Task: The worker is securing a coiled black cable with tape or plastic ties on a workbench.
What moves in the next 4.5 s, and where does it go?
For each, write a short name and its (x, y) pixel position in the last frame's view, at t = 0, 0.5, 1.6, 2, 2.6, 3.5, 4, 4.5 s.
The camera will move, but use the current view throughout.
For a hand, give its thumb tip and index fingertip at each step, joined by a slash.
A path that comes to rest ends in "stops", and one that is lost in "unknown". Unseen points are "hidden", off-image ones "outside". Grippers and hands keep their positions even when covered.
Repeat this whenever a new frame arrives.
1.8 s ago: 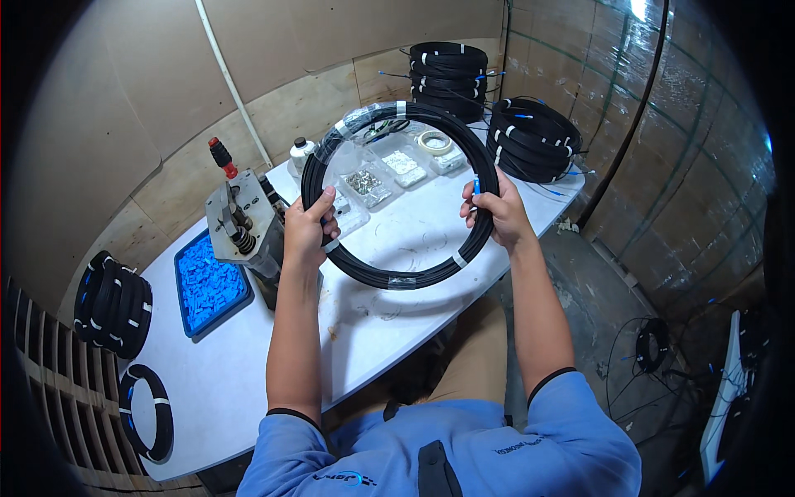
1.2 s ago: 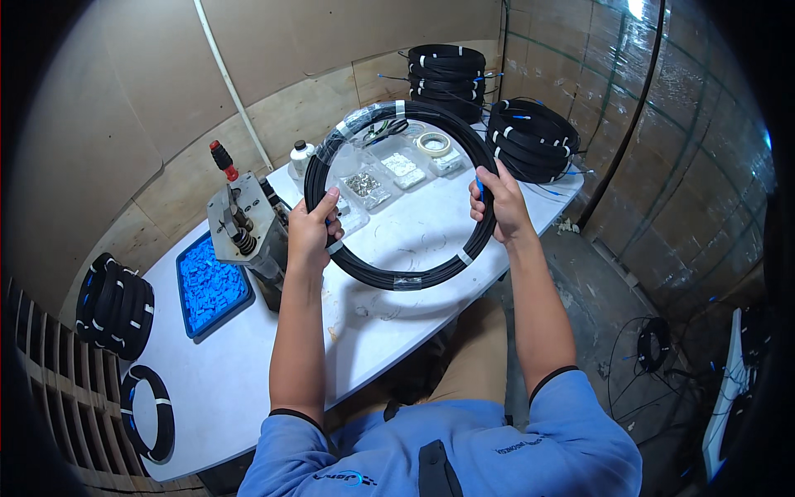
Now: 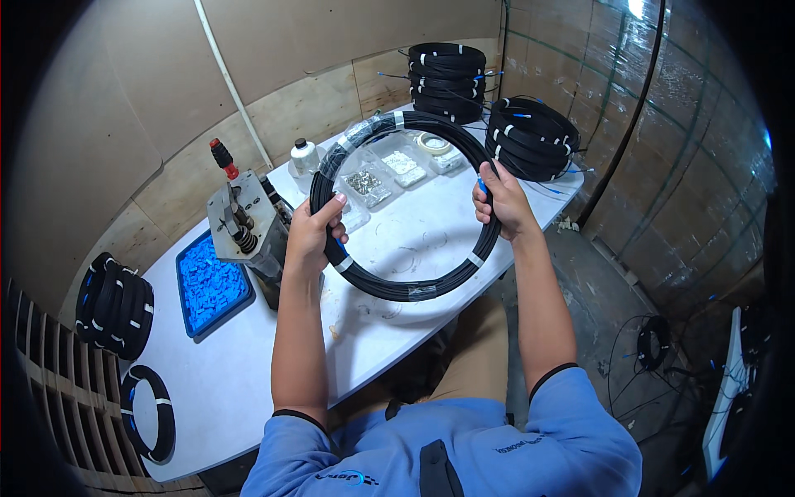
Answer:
black cable coil with white tape and blue connectors: (406, 205) (406, 215) (411, 211) (413, 211) (425, 219) (407, 201) stops
left hand: (343, 197)/(336, 205) (345, 202)/(335, 214) (349, 201)/(339, 215) (349, 201)/(345, 206) (375, 201)/(368, 197) (351, 195)/(341, 201) stops
right hand: (483, 162)/(481, 174) (477, 169)/(472, 176) (491, 164)/(485, 171) (492, 162)/(483, 167) (443, 147)/(436, 153) (492, 163)/(473, 171) (490, 169)/(474, 177) (482, 166)/(471, 171)

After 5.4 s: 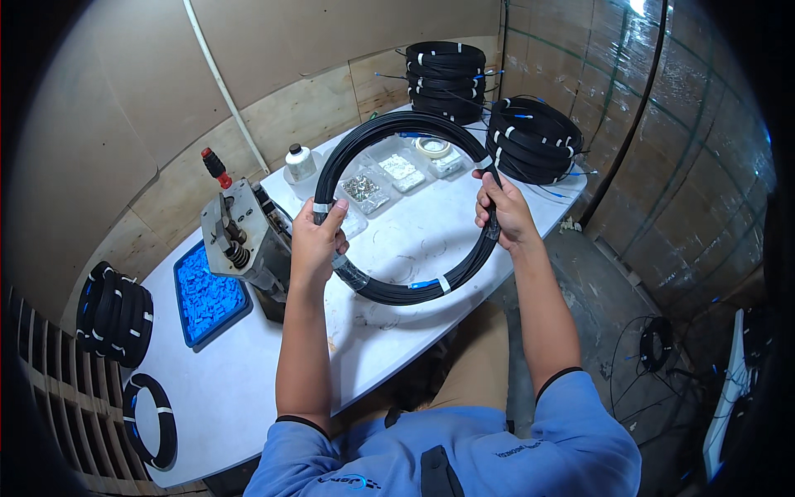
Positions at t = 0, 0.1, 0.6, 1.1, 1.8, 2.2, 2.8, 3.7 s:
left hand: (345, 200)/(335, 210) (345, 200)/(335, 210) (344, 204)/(337, 216) (373, 207)/(355, 190) (344, 201)/(333, 212) (339, 203)/(328, 218) (355, 212)/(341, 217) (331, 199)/(325, 212)
right hand: (487, 173)/(473, 177) (487, 172)/(473, 176) (484, 170)/(472, 177) (468, 162)/(462, 165) (498, 150)/(464, 168) (483, 176)/(475, 181) (468, 185)/(472, 180) (475, 177)/(471, 187)

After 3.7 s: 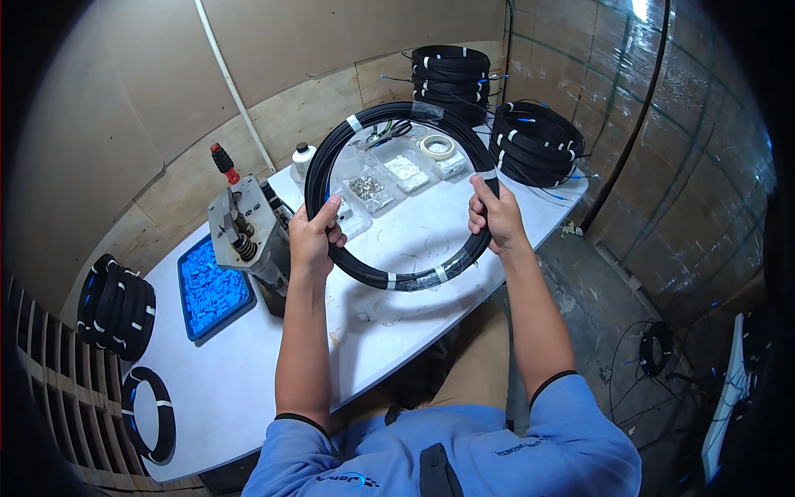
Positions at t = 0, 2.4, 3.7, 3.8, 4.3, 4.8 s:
black cable coil with white tape and blue connectors: (402, 196) (402, 201) (424, 228) (424, 229) (402, 210) (405, 219)
left hand: (336, 196)/(331, 209) (339, 205)/(331, 216) (378, 211)/(365, 207) (374, 213)/(365, 210) (343, 202)/(324, 218) (347, 207)/(329, 220)
right hand: (477, 178)/(473, 187) (500, 171)/(474, 184) (450, 183)/(453, 176) (447, 177)/(448, 170) (496, 180)/(472, 187) (485, 178)/(474, 188)

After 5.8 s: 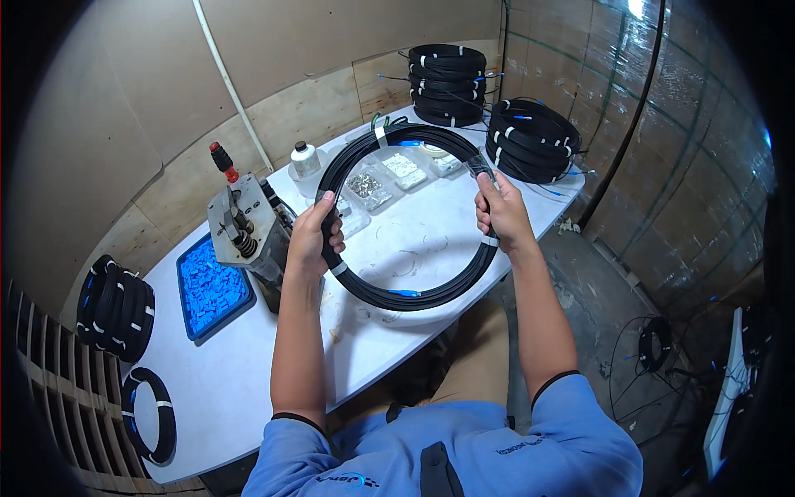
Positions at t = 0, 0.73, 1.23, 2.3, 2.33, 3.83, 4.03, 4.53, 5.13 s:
black cable coil with white tape and blue connectors: (407, 216) (407, 217) (410, 218) (416, 223) (419, 228) (396, 185) (394, 187) (397, 188) (402, 188)
left hand: (328, 191)/(335, 214) (335, 202)/(333, 211) (333, 209)/(337, 211) (312, 184)/(352, 205) (317, 181)/(359, 203) (325, 199)/(324, 213) (323, 203)/(320, 220) (329, 205)/(324, 220) (333, 205)/(331, 220)

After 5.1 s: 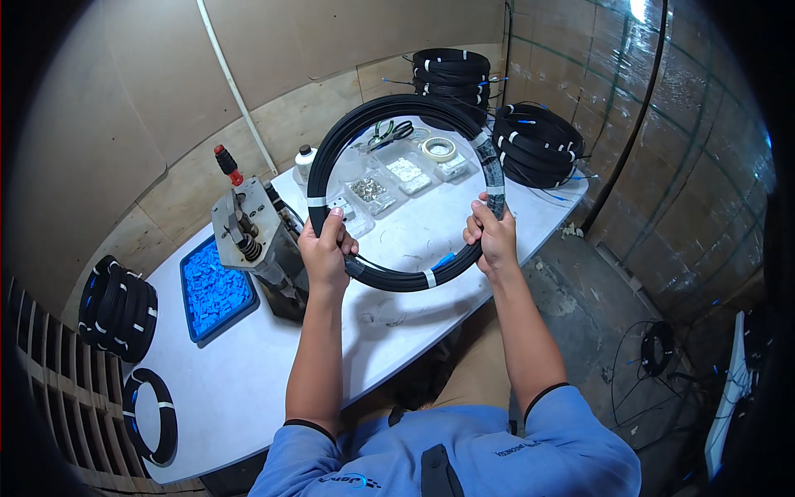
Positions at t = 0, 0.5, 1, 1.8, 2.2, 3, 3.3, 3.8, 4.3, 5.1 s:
black cable coil with white tape and blue connectors: (406, 193) (417, 224) (401, 192) (403, 196) (403, 193) (425, 236) (417, 215) (398, 207) (404, 202) (316, 253)
left hand: (337, 210)/(336, 225) (371, 208)/(361, 193) (336, 207)/(327, 209) (341, 215)/(334, 219) (343, 213)/(335, 217) (393, 215)/(376, 209) (353, 203)/(347, 212) (325, 209)/(324, 226) (329, 203)/(328, 216) (218, 277)/(216, 250)
right hand: (474, 203)/(480, 198) (473, 190)/(477, 180) (510, 179)/(474, 190) (491, 179)/(473, 186) (471, 197)/(474, 190) (460, 193)/(460, 183) (478, 163)/(472, 159) (468, 191)/(461, 200) (476, 189)/(475, 203) (428, 209)/(413, 214)

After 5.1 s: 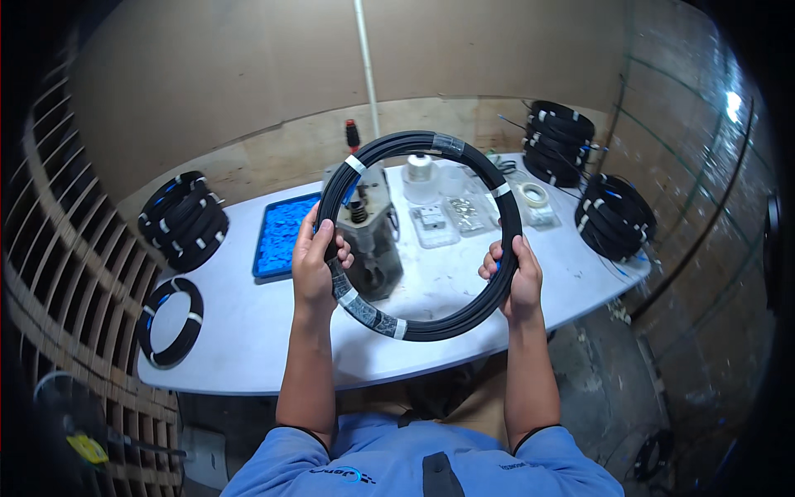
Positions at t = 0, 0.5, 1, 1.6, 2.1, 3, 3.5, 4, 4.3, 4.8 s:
black cable coil with white tape and blue connectors: (419, 236) (301, 273) (221, 352) (179, 336) (156, 308) (176, 321) stops
left hand: (327, 221)/(329, 200) (214, 302)/(200, 277) (161, 403)/(143, 383) (145, 369)/(125, 362) (123, 334)/(115, 332) (148, 348)/(141, 345) stops
right hand: (519, 235)/(506, 235) (412, 236)/(388, 221) (290, 280)/(280, 279) (211, 281)/(214, 288) (177, 257)/(176, 264) (192, 279)/(193, 273) stops

